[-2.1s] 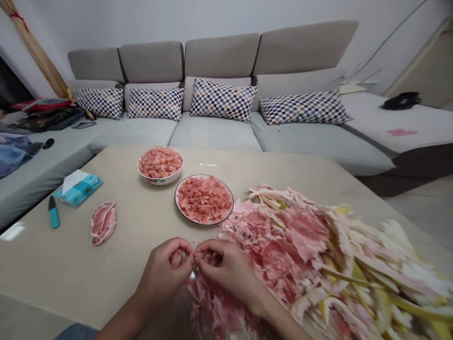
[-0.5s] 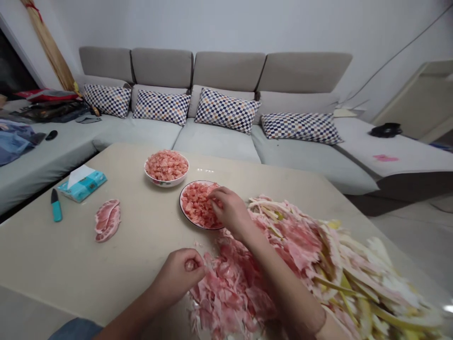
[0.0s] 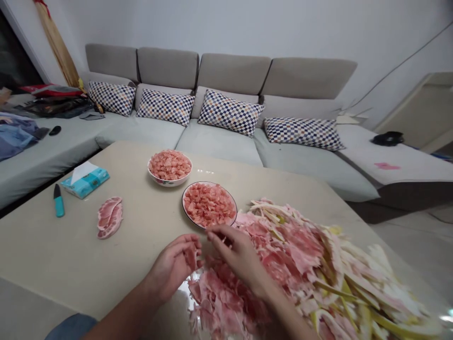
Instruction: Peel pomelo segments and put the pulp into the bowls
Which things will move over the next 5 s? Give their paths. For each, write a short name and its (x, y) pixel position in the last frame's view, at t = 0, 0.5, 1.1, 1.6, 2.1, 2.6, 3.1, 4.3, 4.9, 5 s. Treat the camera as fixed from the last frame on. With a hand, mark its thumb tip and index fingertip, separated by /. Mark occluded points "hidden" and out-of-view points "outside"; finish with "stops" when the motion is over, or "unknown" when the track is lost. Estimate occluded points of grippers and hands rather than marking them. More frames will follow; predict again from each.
partly peeled pink pomelo piece: (190, 255) (201, 251) (206, 258) (214, 257) (206, 261) (207, 256) (209, 264) (209, 266) (209, 268) (205, 265)
left hand: (196, 242)/(198, 238) (209, 255)/(205, 242) (214, 265)/(205, 248) (219, 266)/(211, 245) (212, 257)/(209, 245) (211, 256)/(212, 242) (216, 266)/(214, 263) (212, 262)/(214, 265) (215, 269)/(215, 266) (215, 270)/(212, 259)
right hand: (211, 231)/(205, 232) (208, 259)/(204, 262) (216, 267)/(217, 275) (215, 259)/(216, 268) (222, 255)/(224, 262) (217, 255)/(216, 238) (229, 252)/(226, 258) (221, 262)/(215, 262) (234, 255)/(230, 258) (236, 256)/(230, 259)

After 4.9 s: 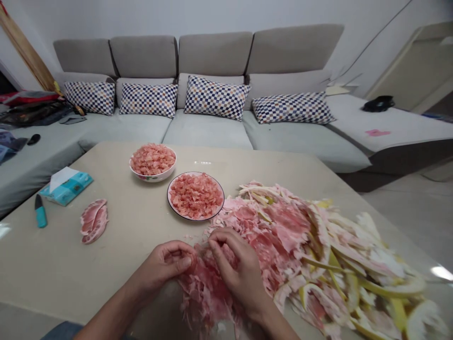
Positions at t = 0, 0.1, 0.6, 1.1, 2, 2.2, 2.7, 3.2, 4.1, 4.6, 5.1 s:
partly peeled pink pomelo piece: (189, 260) (186, 258) (187, 257) (186, 254) (176, 240) (177, 237) (176, 236) (176, 236) (173, 235) (174, 235) (170, 235)
left hand: (194, 260)/(196, 257) (194, 261)/(194, 250) (195, 265)/(191, 251) (192, 260)/(193, 254) (184, 241)/(186, 241) (180, 237)/(184, 236) (182, 236)/(182, 234) (182, 239)/(180, 234) (176, 239)/(177, 236) (176, 239)/(177, 238) (173, 237)/(173, 236)
right hand: (214, 244)/(209, 248) (216, 244)/(209, 248) (203, 255)/(196, 251) (192, 261)/(193, 250) (211, 220)/(210, 223) (202, 197)/(203, 197) (203, 202)/(196, 200) (190, 225)/(189, 218) (179, 241)/(179, 232) (180, 237)/(176, 231) (181, 232)/(180, 229)

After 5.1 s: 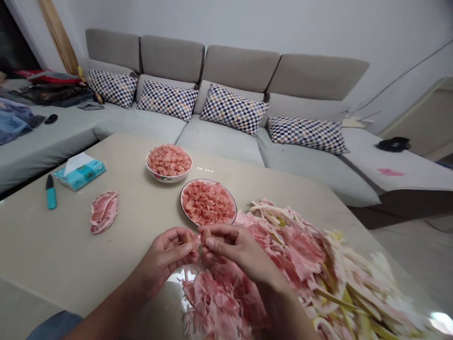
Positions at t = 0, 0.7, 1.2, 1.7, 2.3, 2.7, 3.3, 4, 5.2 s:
partly peeled pink pomelo piece: (191, 242) (190, 240) (192, 240) (177, 240) (186, 236) (190, 238) (188, 243) (203, 219) (189, 263)
left hand: (194, 245)/(192, 243) (193, 239)/(192, 246) (193, 244)/(194, 250) (188, 237)/(190, 230) (190, 235)/(192, 233) (192, 237)/(195, 235) (195, 241)/(192, 243) (204, 221)/(207, 215) (191, 251)/(200, 245)
right hand: (206, 242)/(200, 238) (197, 241)/(188, 231) (197, 240)/(193, 237) (201, 234)/(199, 224) (200, 253)/(192, 227) (194, 246)/(194, 234) (194, 245)/(194, 242) (215, 224)/(213, 216) (195, 261)/(192, 265)

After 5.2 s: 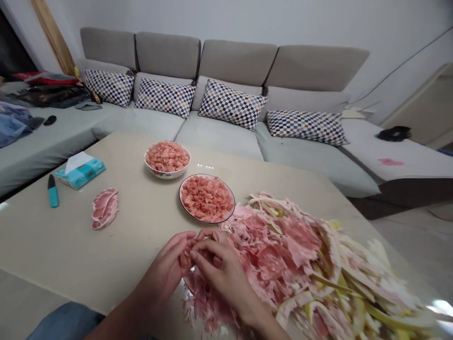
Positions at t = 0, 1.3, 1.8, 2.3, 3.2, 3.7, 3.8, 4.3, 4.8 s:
partly peeled pink pomelo piece: (188, 252) (195, 249) (188, 243) (191, 244) stops
left hand: (190, 241)/(198, 235) (200, 257)/(201, 238) (192, 245)/(193, 231) (196, 250)/(195, 232) (198, 251)/(196, 236) (198, 253)/(195, 238) (198, 251)/(195, 238) (194, 246)/(191, 236) (192, 242)/(188, 239)
right hand: (194, 250)/(191, 254) (203, 244)/(206, 250) (225, 216)/(222, 223) (203, 248)/(194, 242) (223, 226)/(218, 225) (196, 250)/(196, 253) (198, 246)/(199, 255) (200, 242)/(202, 251) (198, 242)/(199, 248)

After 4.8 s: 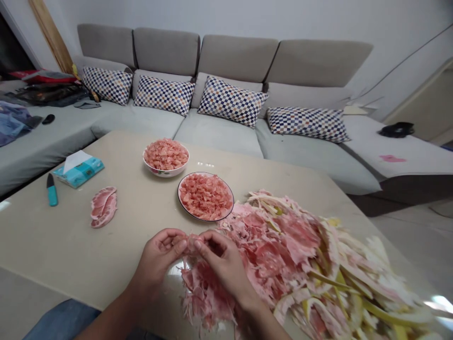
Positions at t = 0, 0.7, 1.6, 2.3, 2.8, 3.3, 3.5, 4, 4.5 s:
partly peeled pink pomelo piece: (188, 244) (173, 247) (194, 204) (186, 234) (194, 234) (196, 236) (198, 239) (193, 232) (197, 237)
left hand: (189, 240)/(185, 237) (192, 245)/(188, 239) (209, 208)/(205, 202) (177, 208)/(198, 210) (192, 229)/(198, 218) (200, 241)/(198, 231) (203, 243)/(198, 236) (197, 233)/(196, 226) (200, 234)/(198, 239)
right hand: (195, 240)/(196, 246) (190, 247)/(189, 252) (193, 251)/(192, 255) (197, 245)/(197, 240) (198, 241)/(190, 232) (202, 240)/(199, 233) (204, 235)/(200, 239) (207, 230)/(201, 227) (200, 238)/(198, 233)

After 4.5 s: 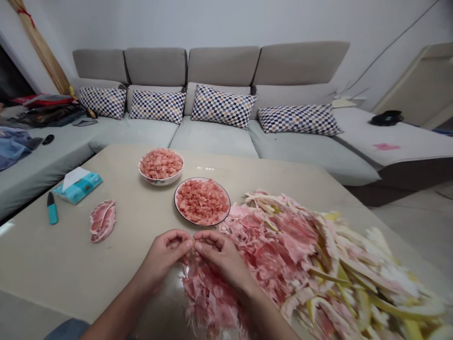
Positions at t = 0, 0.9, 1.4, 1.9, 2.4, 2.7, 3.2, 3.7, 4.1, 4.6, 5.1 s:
partly peeled pink pomelo piece: (193, 244) (192, 205) (199, 212) (205, 216) (197, 212) (203, 214) (204, 215) (197, 212) hidden hidden hidden
left hand: (195, 240)/(193, 246) (200, 205)/(200, 204) (197, 214)/(202, 211) (203, 218)/(206, 215) (199, 211)/(201, 208) (205, 216)/(202, 214) (203, 217)/(202, 213) (192, 213)/(199, 210) (184, 203)/(188, 203) (108, 218)/(107, 207) unknown
right hand: (195, 245)/(194, 239) (215, 211)/(210, 208) (205, 213)/(198, 207) (215, 214)/(211, 217) (205, 244)/(207, 252) (203, 221)/(205, 213) (208, 214)/(206, 217) (211, 215)/(208, 215) (213, 214)/(206, 211) (210, 269)/(199, 272) outside

